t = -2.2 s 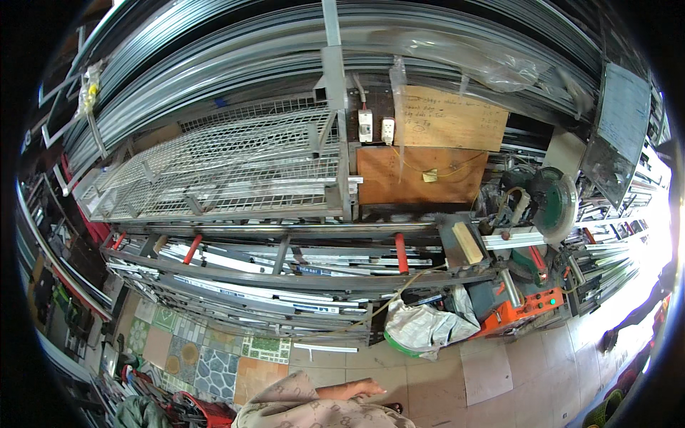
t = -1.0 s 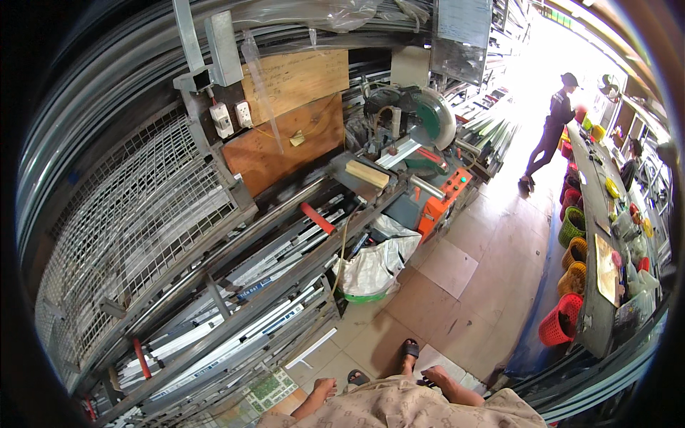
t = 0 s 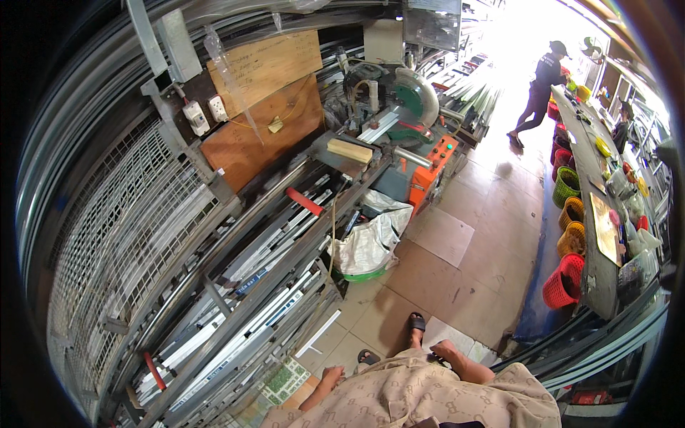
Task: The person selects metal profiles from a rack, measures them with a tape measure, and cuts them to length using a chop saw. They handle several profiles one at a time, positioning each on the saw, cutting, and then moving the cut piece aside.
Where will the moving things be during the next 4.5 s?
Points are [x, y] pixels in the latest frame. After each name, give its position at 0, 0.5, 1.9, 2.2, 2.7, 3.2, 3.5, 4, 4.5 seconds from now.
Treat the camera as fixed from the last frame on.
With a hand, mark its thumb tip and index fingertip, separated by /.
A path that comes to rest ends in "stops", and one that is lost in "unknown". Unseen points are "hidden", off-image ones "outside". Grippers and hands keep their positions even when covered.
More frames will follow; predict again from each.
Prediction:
short white metal profile offcut: hidden hidden [406, 108] [406, 108] [411, 112] [381, 142] [381, 145] [409, 191] [396, 213]
left hand: [343, 366]/[344, 370] [344, 353]/[342, 357] [369, 265]/[368, 272] [409, 268]/[413, 274] [449, 264]/[439, 266] [410, 248]/[407, 257] [424, 266]/[419, 272] [422, 277]/[421, 281] [431, 334]/[432, 340]
right hand: [429, 352]/[433, 353] [449, 313]/[448, 314] [426, 172]/[430, 169] [421, 126]/[421, 131] [412, 111]/[412, 113] [380, 146]/[380, 149] [381, 144]/[379, 146] [413, 190]/[413, 200] [369, 224]/[367, 225]

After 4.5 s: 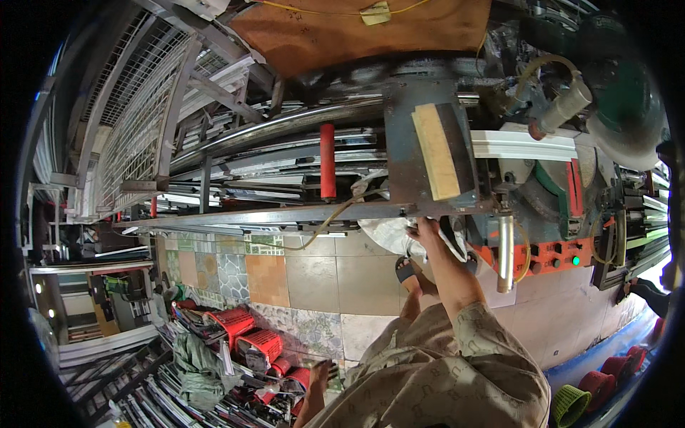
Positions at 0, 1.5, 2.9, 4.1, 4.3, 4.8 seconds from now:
left hand: [330, 358]/[332, 358] [363, 374]/[367, 372] [182, 418]/[193, 419] unknown
right hand: [418, 216]/[416, 215] outside/[174, 363] [273, 359]/[283, 333] [532, 384]/[534, 375] [532, 381]/[533, 373] [525, 381]/[527, 374]

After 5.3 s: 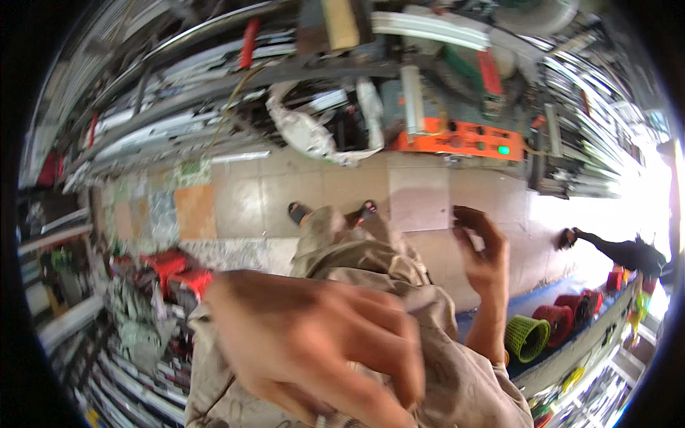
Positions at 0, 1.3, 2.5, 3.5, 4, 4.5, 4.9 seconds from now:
short white metal profile: [430, 29] [438, 40] [531, 370] [568, 348] [571, 358] stops
left hand: outside [281, 104]/[299, 105] [508, 348]/[508, 344] [564, 341]/[567, 329] [453, 361]/[458, 358] [381, 320]/[380, 311] [337, 280]/[342, 273]
right hand: [459, 229]/[458, 213] [429, 39]/[422, 41] [411, 387]/[412, 379] outside/[350, 426] outside outside [309, 427]/outside

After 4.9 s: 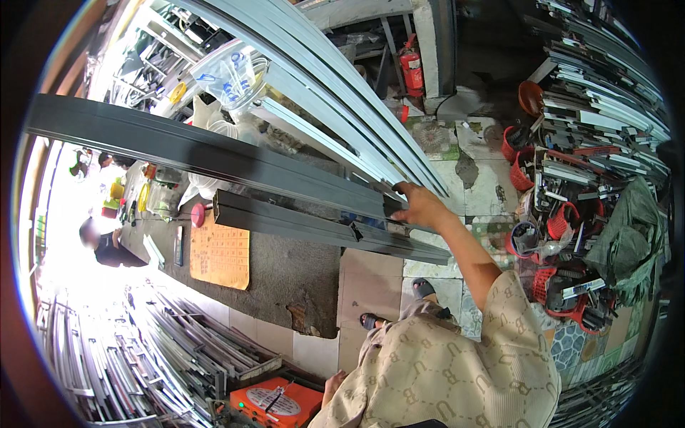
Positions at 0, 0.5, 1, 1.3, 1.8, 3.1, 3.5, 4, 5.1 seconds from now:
long dark gray metal profile: [273, 174] [303, 189] [346, 212] [315, 205] [242, 169] [195, 372] [204, 418] outside [193, 425]
left hand: [350, 376]/[349, 373] [355, 363]/[355, 359] [352, 365]/[351, 361] [353, 364]/[351, 358] [365, 360]/[364, 357] [375, 388]/[372, 386] [391, 410]/[384, 425] outside outside
right hand: [396, 216]/[397, 189] [396, 232]/[397, 199] [404, 237]/[406, 212] [413, 238]/[418, 214] [422, 236]/[428, 221] [284, 412]/[272, 405] outside [222, 423]/[227, 418] [188, 401]/[190, 399]

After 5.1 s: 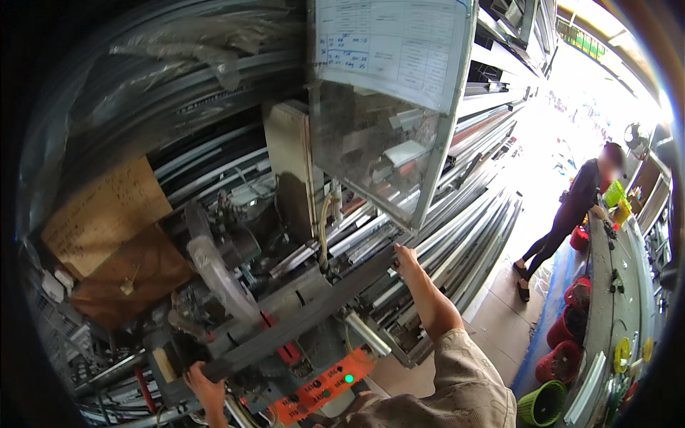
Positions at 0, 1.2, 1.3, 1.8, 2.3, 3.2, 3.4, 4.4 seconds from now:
long dark gray metal profile: [355, 284] [325, 281] [327, 282] [316, 289] [319, 288] [321, 276] [307, 287] [310, 284]
left hand: [223, 378]/[200, 365] [239, 353]/[223, 343] [240, 355]/[224, 343] [233, 365]/[224, 344] [224, 364]/[220, 347] [211, 360]/[201, 342] [210, 358]/[200, 341] [206, 357]/[198, 339]
right hand: [395, 242]/[397, 249] [360, 255]/[358, 257] [359, 257]/[358, 258] [336, 274]/[335, 280] [260, 327]/[260, 331] [292, 378]/[306, 378] [297, 393]/[310, 397] [322, 382]/[332, 383]

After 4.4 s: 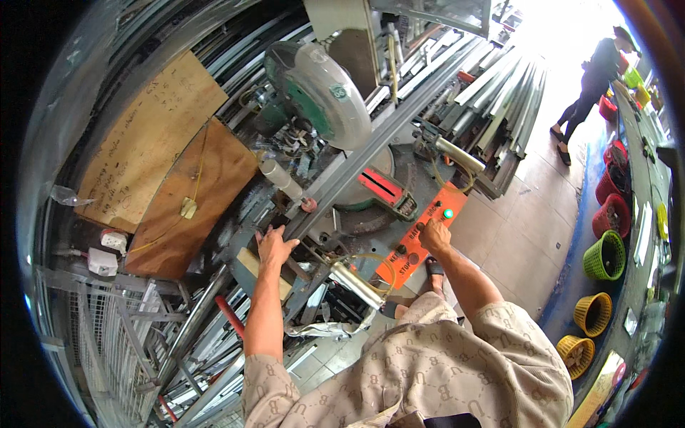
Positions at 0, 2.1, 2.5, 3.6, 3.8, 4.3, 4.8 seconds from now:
left hand: [298, 239]/[283, 224] [359, 416]/[356, 408] outside [334, 411]/[336, 414] [330, 418]/[333, 420] [324, 412]/[327, 412] [320, 412]/[322, 412]
right hand: [421, 230]/[430, 230] [438, 365]/[439, 366] [406, 371]/[406, 370] [412, 395]/[413, 398] [408, 397]/[410, 399] [405, 397]/[412, 393] [411, 382]/[414, 381]

